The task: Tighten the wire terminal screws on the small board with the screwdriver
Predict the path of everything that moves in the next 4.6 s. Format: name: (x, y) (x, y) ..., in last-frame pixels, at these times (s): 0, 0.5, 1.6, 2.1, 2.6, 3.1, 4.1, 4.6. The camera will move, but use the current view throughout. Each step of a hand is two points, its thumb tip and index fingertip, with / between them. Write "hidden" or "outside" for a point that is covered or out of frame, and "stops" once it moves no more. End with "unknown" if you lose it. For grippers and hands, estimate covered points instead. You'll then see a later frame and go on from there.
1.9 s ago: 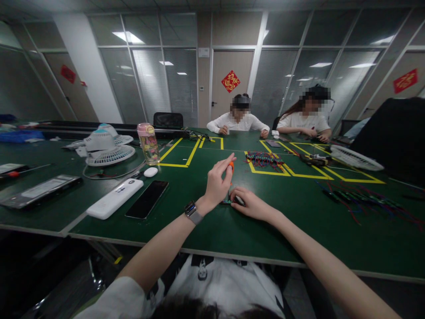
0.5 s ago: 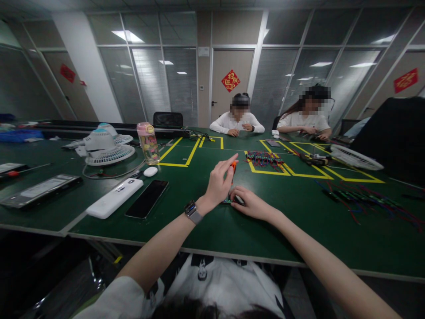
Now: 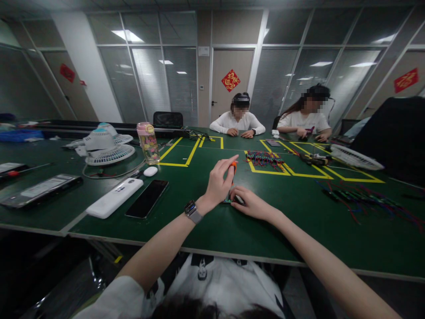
left hand: (234, 167)/(241, 158) (236, 167)/(240, 160) (242, 171)/(239, 163) (236, 169)/(243, 164) stops

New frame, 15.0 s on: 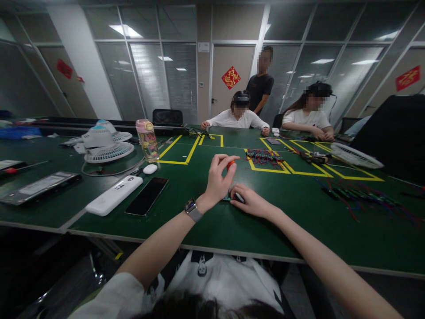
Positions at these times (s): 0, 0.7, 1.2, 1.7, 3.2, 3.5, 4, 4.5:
left hand: (234, 164)/(240, 159) (231, 163)/(237, 154) (229, 162)/(236, 154) stops

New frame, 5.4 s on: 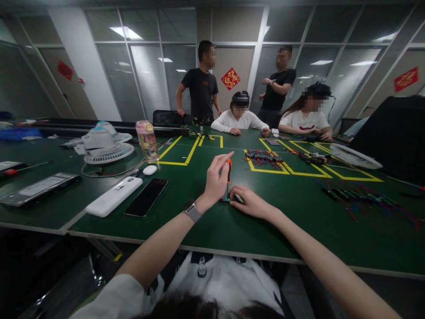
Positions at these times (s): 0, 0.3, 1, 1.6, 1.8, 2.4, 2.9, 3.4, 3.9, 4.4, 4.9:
left hand: (228, 162)/(235, 154) (235, 165)/(235, 160) (229, 163)/(235, 156) (230, 163)/(237, 154) (240, 168)/(240, 160) (230, 163)/(235, 157) (227, 161)/(233, 156) (226, 162)/(234, 155) (233, 163)/(234, 158) (234, 165)/(237, 158) (230, 163)/(235, 156)

